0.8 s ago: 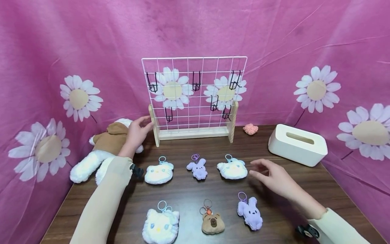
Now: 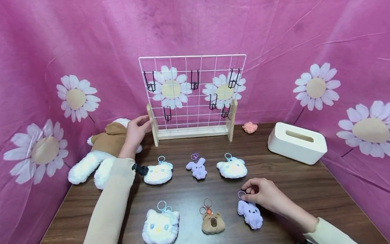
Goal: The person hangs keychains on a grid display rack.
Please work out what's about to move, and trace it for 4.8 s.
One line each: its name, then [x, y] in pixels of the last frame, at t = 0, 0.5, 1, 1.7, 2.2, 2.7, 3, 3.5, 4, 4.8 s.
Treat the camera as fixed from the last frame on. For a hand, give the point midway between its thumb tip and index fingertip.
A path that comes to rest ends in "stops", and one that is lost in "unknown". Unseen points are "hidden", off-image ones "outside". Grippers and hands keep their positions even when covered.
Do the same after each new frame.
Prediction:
purple plush bunny keychain: [251, 213] [251, 215] [251, 215] [250, 211] [249, 209] [246, 201] [242, 193] [241, 185] [242, 164] [235, 143]
right hand: [247, 198] [247, 200] [248, 200] [251, 193] [252, 193] [252, 189] [252, 185] [252, 176] [252, 153] [246, 131]

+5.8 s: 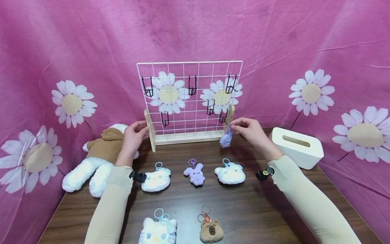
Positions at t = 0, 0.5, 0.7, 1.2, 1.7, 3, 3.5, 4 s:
purple plush bunny keychain: [226, 139] [224, 137] [224, 136] [222, 135] stops
right hand: [235, 126] [233, 125] [233, 124] [231, 122] [230, 120] [234, 126] [230, 136] [225, 149]

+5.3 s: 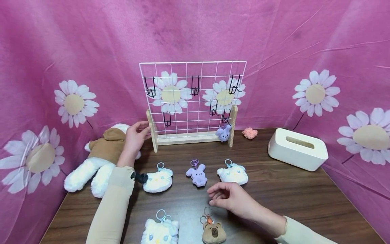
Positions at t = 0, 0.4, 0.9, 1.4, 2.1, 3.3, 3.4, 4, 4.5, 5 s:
brown plush capybara keychain: [214, 233] [214, 233] [214, 233] [214, 233] [214, 233] [214, 232] [214, 232] [212, 222] [210, 213] [210, 198]
right hand: [213, 201] [212, 206] [210, 210] [210, 213] [211, 216] [211, 211] [211, 210] [212, 205] [212, 199] [216, 183]

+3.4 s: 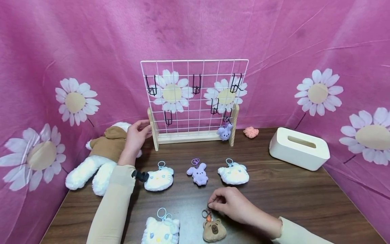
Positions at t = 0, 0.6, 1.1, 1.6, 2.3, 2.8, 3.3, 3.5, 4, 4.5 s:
brown plush capybara keychain: [215, 230] [213, 221] [211, 212] [211, 197] [218, 160] [218, 143] [218, 133] [218, 133] [217, 130] [214, 126]
right hand: [212, 209] [213, 204] [213, 198] [217, 182] [224, 149] [224, 128] [225, 119] [225, 116] [225, 113] [224, 112]

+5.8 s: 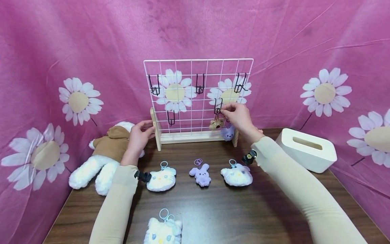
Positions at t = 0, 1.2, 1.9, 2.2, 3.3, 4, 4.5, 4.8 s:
right hand: [226, 109] [238, 129] [237, 150] [237, 158] [237, 164] [236, 161] [232, 158] [231, 158]

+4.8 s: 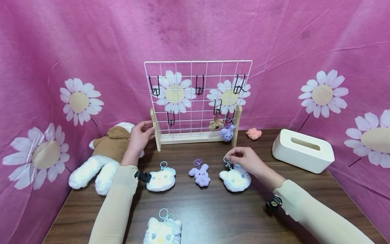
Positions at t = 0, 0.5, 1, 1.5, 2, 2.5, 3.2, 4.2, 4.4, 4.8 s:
white plush kitty keychain: [235, 179] [231, 179] [224, 176] [215, 168] [205, 161] [190, 157] [178, 149] [174, 144] [171, 144] [170, 143]
right hand: [230, 159] [228, 160] [227, 160] [221, 154] [210, 148] [196, 143] [182, 134] [176, 128] stops

